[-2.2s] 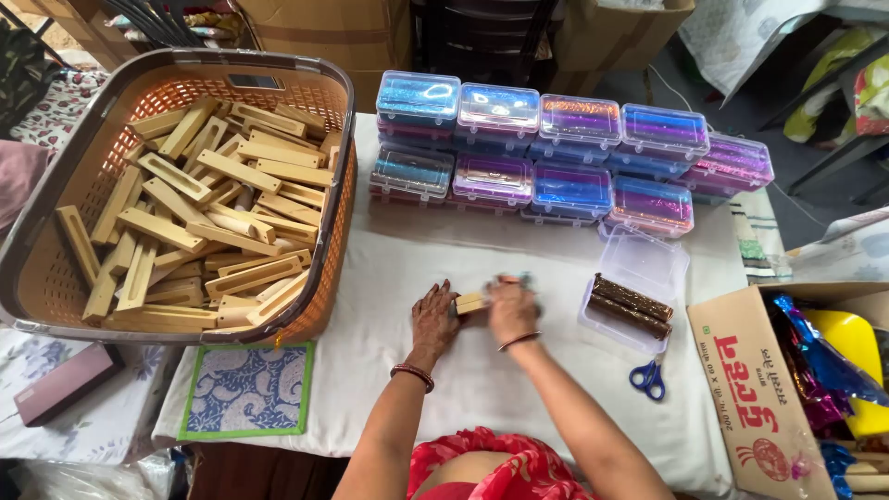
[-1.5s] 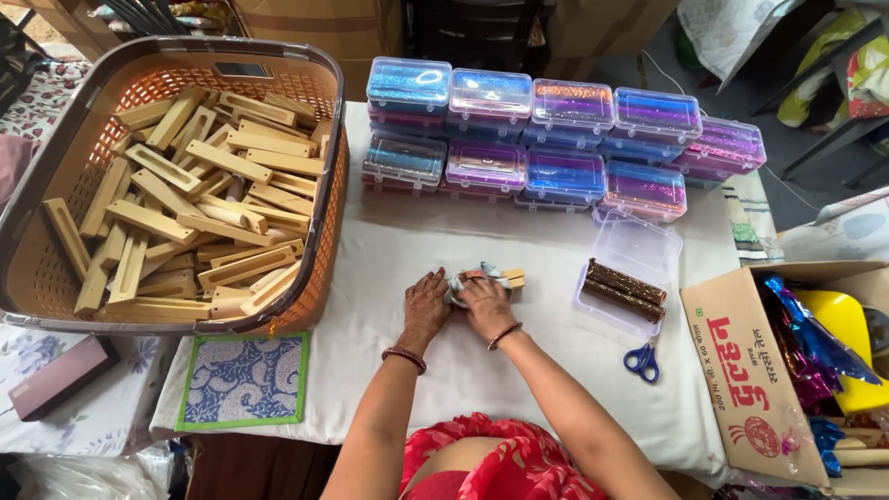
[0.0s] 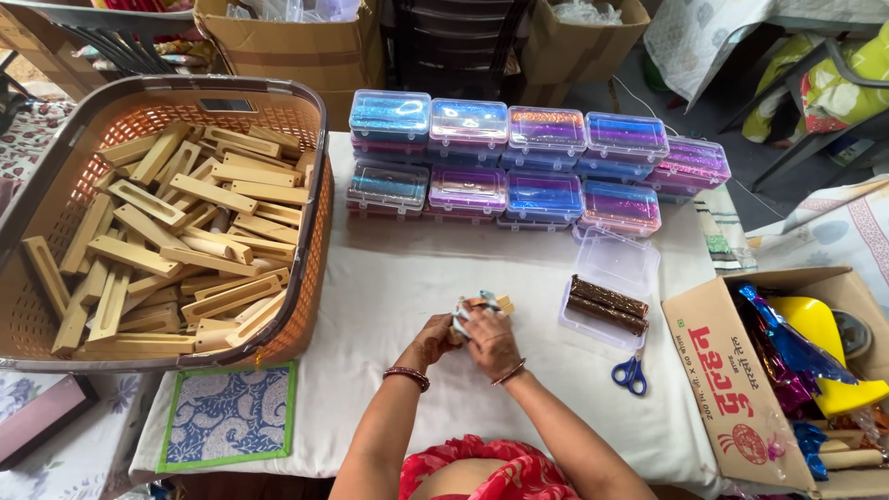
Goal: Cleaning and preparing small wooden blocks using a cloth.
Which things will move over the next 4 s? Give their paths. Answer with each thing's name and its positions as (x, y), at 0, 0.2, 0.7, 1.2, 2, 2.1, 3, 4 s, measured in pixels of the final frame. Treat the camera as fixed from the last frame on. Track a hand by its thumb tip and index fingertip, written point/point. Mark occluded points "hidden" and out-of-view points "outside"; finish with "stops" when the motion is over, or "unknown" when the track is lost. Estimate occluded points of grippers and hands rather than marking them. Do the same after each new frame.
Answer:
floral cloth rag: (475, 312) (487, 303) (473, 314) (466, 313) (488, 308) (500, 300) (467, 315) (501, 297)
right hand: (477, 328)/(464, 314) (476, 328)/(469, 297) (456, 336)/(450, 317) (450, 330)/(445, 312) (469, 336)/(458, 303) (486, 317)/(484, 294) (459, 326)/(459, 307) (482, 320)/(486, 293)

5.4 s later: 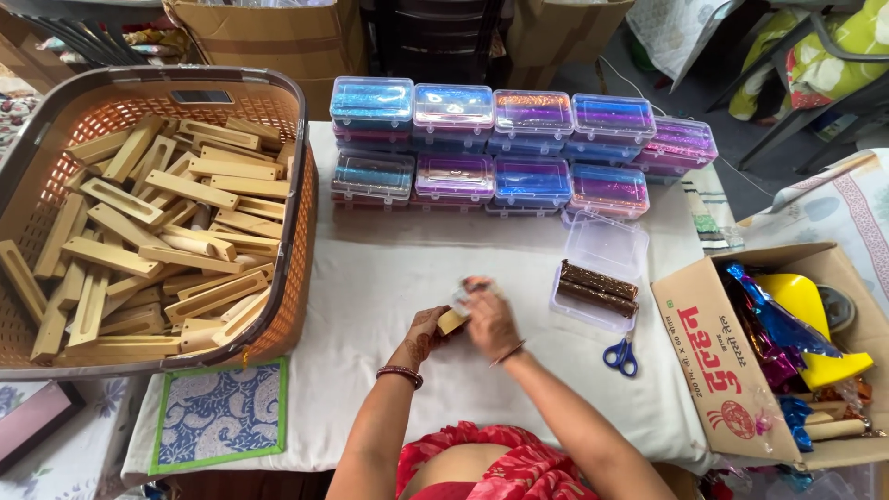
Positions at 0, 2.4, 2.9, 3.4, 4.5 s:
floral cloth rag: (475, 294) (496, 313) (496, 313) (499, 291) (501, 294)
left hand: (445, 306)/(453, 310) (466, 317)/(473, 276) (467, 331)/(487, 289) (437, 331)/(438, 289) (443, 325)/(428, 280)
right hand: (475, 310)/(460, 300) outside outside (491, 299)/(483, 282) (501, 303)/(489, 289)

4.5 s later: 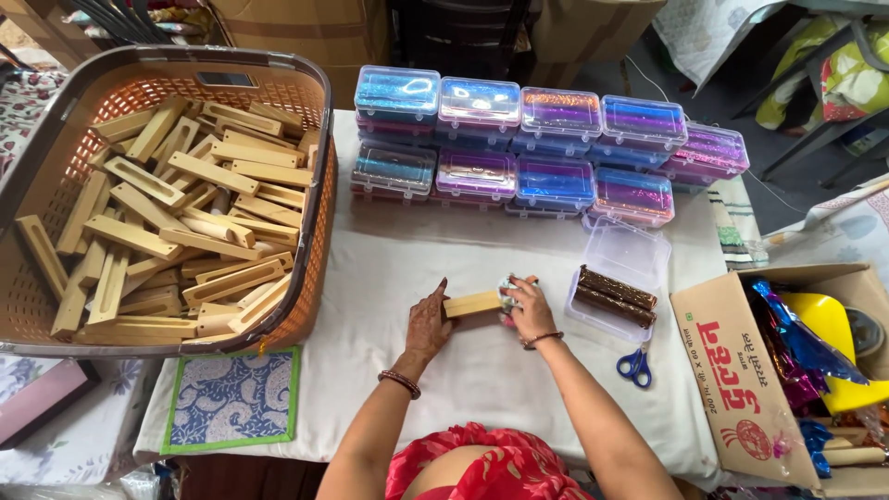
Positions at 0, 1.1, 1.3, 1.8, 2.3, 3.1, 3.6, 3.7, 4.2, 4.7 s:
floral cloth rag: (517, 294) (519, 294) (525, 295) (480, 302) (460, 314) (500, 287) (466, 297) (484, 290) (474, 297) (477, 299)
left hand: (454, 322)/(442, 276) (454, 318)/(450, 278) (475, 317)/(479, 288) (460, 301)/(473, 305) (453, 308)/(466, 310) (454, 323)/(448, 290) (448, 327)/(444, 301) stops
right hand: (513, 303)/(502, 288) (508, 313)/(500, 280) (524, 312)/(509, 281) (464, 323)/(461, 286) (454, 334)/(449, 305) (491, 313)/(481, 289) (453, 319)/(449, 287) (470, 313)/(465, 280) (471, 316)/(459, 295) (459, 321)/(459, 297)

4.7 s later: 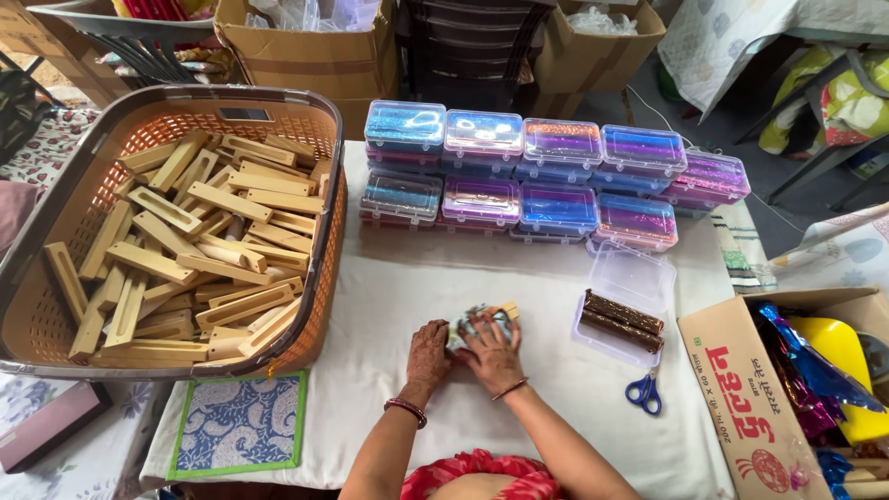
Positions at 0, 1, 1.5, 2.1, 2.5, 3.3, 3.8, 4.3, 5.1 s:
floral cloth rag: (479, 326) (481, 319) (526, 314) (523, 311) (509, 318) (526, 309) (533, 312) (519, 312) (512, 306)
left hand: (454, 354)/(449, 324) (458, 350)/(448, 324) (483, 334)/(479, 313) (467, 329)/(481, 334) (468, 331)/(479, 333) (467, 330)/(481, 331) (467, 331)/(481, 332) (467, 330)/(479, 329) (459, 350)/(449, 325)
right hand: (463, 348)/(463, 324) (475, 340)/(470, 321) (525, 312)/(527, 299) (522, 325)/(512, 310) (489, 347)/(490, 312) (518, 319)/(510, 309) (534, 326)/(524, 312) (517, 336)/(505, 319) (501, 323)/(491, 313)

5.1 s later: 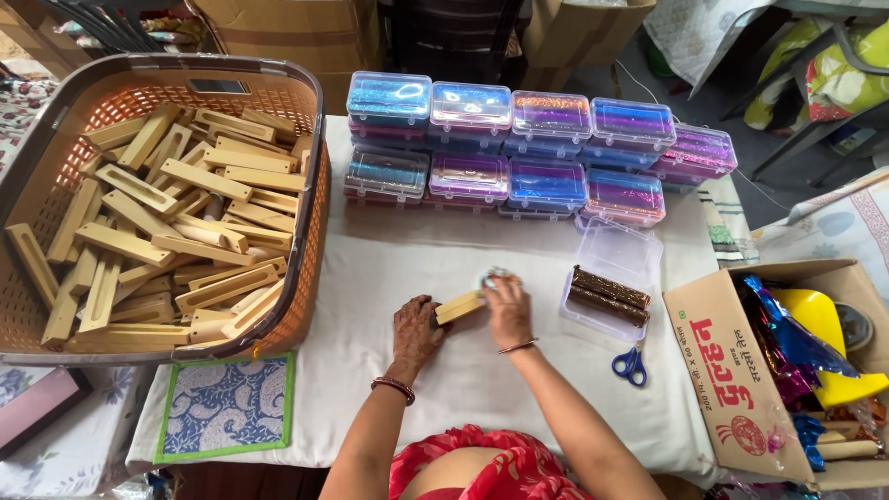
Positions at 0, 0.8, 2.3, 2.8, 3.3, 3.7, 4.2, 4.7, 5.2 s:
floral cloth rag: (499, 283) (452, 308) (498, 306) (498, 306) (499, 290) (466, 298) (488, 297) (487, 292) (475, 294)
left hand: (446, 327)/(435, 303) (443, 328)/(433, 305) (411, 357)/(423, 320) (404, 363)/(421, 325) (426, 361)/(432, 335) (458, 335)/(443, 293) (428, 394)/(435, 375) (456, 324)/(462, 282) (445, 314)/(441, 284)
right hand: (488, 300)/(478, 290) (457, 320)/(445, 308) unknown

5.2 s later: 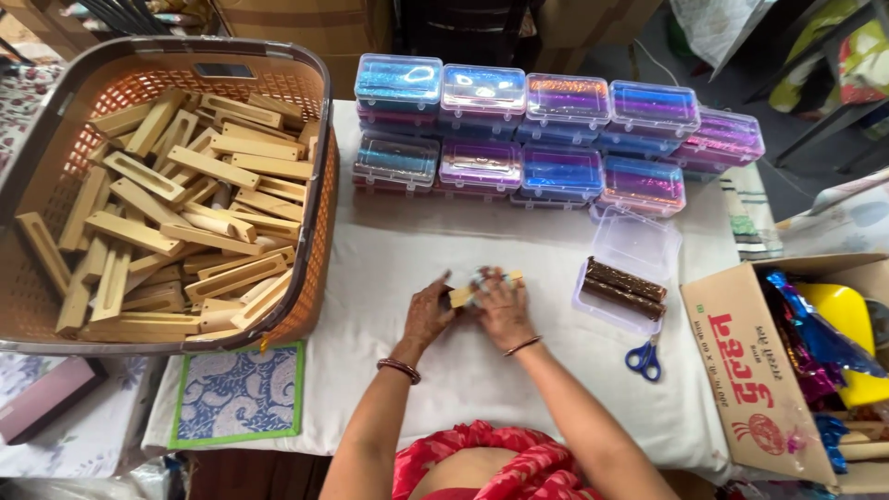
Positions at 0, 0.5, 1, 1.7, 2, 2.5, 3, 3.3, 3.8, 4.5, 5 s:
small wooden block: (485, 289) (489, 291) (489, 289) (485, 297) (475, 306) (471, 308) (474, 307) (496, 293) (485, 297) stops
floral cloth rag: (486, 286) (465, 295) (470, 291) (469, 297) (496, 278) (491, 281) (487, 291) (539, 294) (599, 350) stops
left hand: (455, 306)/(451, 276) (454, 321)/(453, 296) (458, 322)/(449, 274) (470, 298)/(473, 298) (455, 299)/(468, 303) (450, 298)/(464, 302) (458, 297)/(465, 294) (464, 308)/(480, 290) (461, 315)/(471, 295) stops
right hand: (476, 313)/(470, 284) (462, 322)/(450, 290) (469, 305)/(468, 282) (464, 323)/(465, 295) (483, 302)/(492, 265) (468, 303)/(471, 272) (477, 314)/(463, 293) (540, 308)/(533, 289) (641, 323)/(645, 301) (798, 333)/(807, 327) (797, 330)/(800, 325)

